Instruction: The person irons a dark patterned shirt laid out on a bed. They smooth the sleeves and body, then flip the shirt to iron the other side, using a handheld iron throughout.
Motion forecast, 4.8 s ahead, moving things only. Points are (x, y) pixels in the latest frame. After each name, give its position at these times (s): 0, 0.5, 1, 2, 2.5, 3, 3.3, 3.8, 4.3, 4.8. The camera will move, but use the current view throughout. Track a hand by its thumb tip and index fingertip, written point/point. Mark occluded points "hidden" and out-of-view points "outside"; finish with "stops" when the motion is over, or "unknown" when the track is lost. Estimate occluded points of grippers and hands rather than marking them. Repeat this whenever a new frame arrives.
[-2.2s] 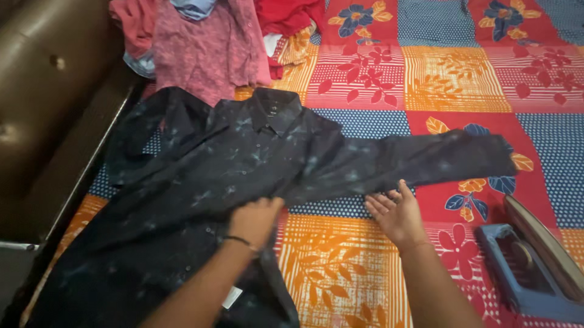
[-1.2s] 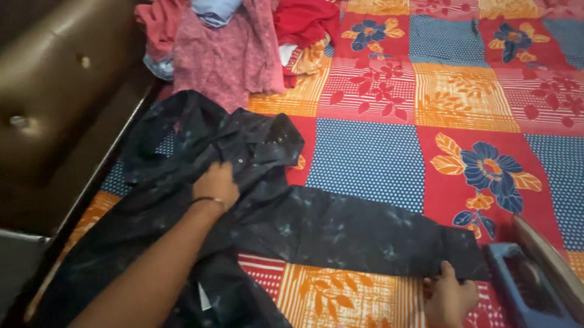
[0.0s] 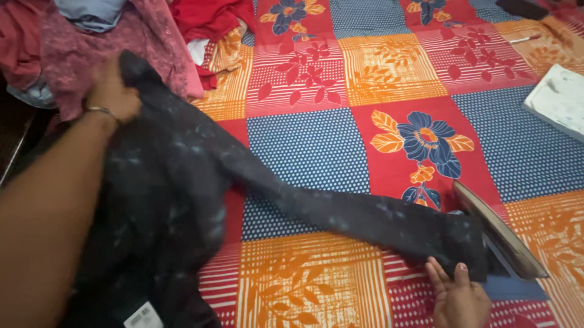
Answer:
dark patterned shirt: (164, 196) (153, 235) (161, 248) (170, 259) (167, 264) (170, 255) (173, 235) stops
blue clothes iron: (502, 248) (502, 248) (502, 248) outside outside (503, 274) (429, 261) (369, 231) (365, 244) (370, 248)
left hand: (141, 96)/(119, 60) (233, 262)/(234, 223) (235, 258)/(235, 244) (442, 304)/(432, 253) (462, 281)/(448, 240) (463, 313)/(473, 277) (284, 256)/(291, 235) (258, 245)/(262, 230) (282, 239)/(280, 236) (279, 244)/(276, 241)
right hand: (463, 267)/(451, 268) (461, 275)/(458, 289) (504, 284)/(503, 275) outside outside unknown

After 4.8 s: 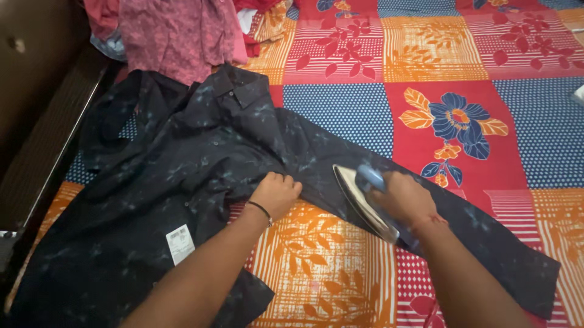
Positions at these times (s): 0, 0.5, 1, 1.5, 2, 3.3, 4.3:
blue clothes iron: (372, 203) (370, 206) (345, 195) (346, 196) (332, 188) (316, 170) (310, 176)
left hand: (292, 194)/(290, 191) (276, 203)/(275, 200) (251, 239)/(273, 187) (251, 242)/(276, 187) (255, 231)/(271, 189) (276, 202)/(252, 158) (275, 205)/(252, 159)
right hand: (370, 193)/(380, 188) (367, 196)/(377, 190) (334, 186)/(346, 190) (335, 179)/(349, 197) (323, 170)/(331, 184) (316, 146)/(318, 167) (309, 152)/(314, 174)

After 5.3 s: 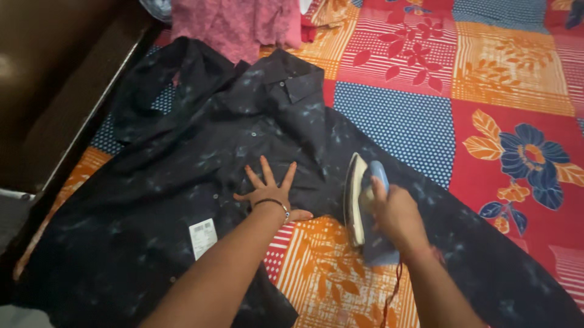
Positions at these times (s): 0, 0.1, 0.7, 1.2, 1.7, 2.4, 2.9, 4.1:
blue clothes iron: (370, 208) (378, 211) (352, 178) (359, 173) (390, 195) (429, 246) (447, 247) (518, 296)
left hand: (313, 219)/(294, 163) (313, 220)/(294, 164) (312, 222)/(287, 165) (312, 217)/(293, 171) (297, 244)/(306, 211) (298, 226)/(301, 205) (331, 238)/(359, 223) (328, 240)/(353, 226)
right hand: (375, 177)/(376, 200) (382, 178)/(383, 202) (354, 153)/(355, 176) (362, 149)/(367, 170) (391, 169)/(391, 194) (440, 214)/(431, 234) (461, 224)/(453, 237) (542, 277)/(528, 298)

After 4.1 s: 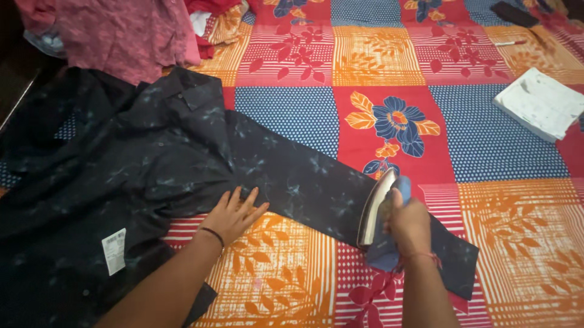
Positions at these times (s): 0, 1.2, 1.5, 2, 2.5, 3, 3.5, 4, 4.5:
blue clothes iron: (383, 217) (443, 254) (445, 252) (389, 231) (299, 190) (255, 181) (249, 168) (253, 162) (281, 174)
left hand: (250, 220)/(269, 203) (244, 221)/(264, 202) (242, 220)/(264, 202) (237, 217)/(252, 191) (231, 210)/(234, 188) (231, 209)/(231, 190) (230, 211)/(227, 193) stops
right hand: (391, 197)/(392, 217) (462, 226)/(456, 256) (469, 231)/(454, 252) (397, 211)/(391, 232) (291, 160)/(300, 180) (244, 149)/(257, 168) (241, 138)/(257, 154) (245, 134)/(262, 148) (274, 150)/(289, 166)

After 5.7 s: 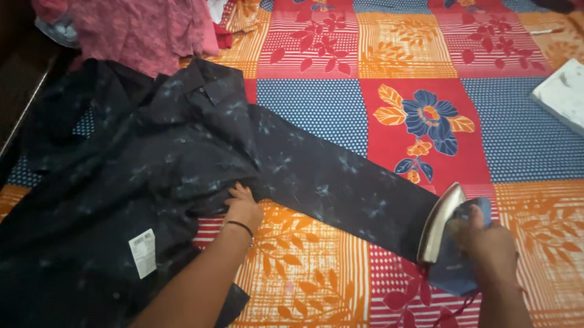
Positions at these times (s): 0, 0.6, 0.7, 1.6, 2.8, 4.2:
dark patterned shirt: (173, 178) (173, 178) (173, 178) (184, 176) (179, 186) (201, 142)
blue clothes iron: (452, 237) (494, 221) (532, 196) (514, 202) stops
left hand: (252, 205)/(247, 188) (249, 211)/(248, 191) (249, 212)/(248, 191) (241, 241)/(243, 196) (218, 161)/(227, 145) (153, 159)/(164, 154)
right hand: (470, 215)/(475, 244) (508, 203)/(512, 210) (514, 198)/(530, 198) (467, 215)/(475, 205) (477, 214)/(477, 206) (454, 185)/(452, 179)

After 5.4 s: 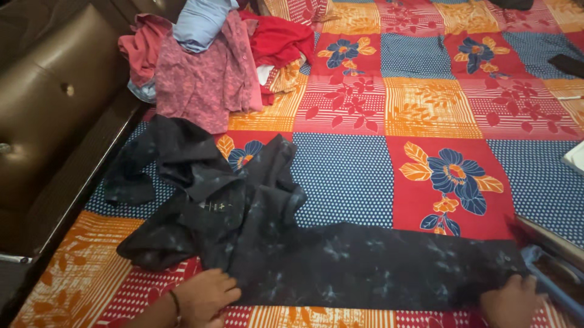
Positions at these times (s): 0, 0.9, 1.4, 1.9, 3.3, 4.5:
dark patterned shirt: (260, 232) (257, 228) (257, 228) (257, 228) (248, 230) (256, 238)
left hand: (224, 312)/(229, 298) (252, 262)/(261, 225) (252, 287)/(256, 249) (240, 294)/(228, 254) (132, 241)/(97, 242) (272, 180)/(266, 173)
right hand: (494, 280)/(511, 269) (416, 253)/(457, 240) (357, 272)/(390, 249) (245, 287)/(253, 247) (353, 234)/(358, 222) (511, 294)/(533, 303)

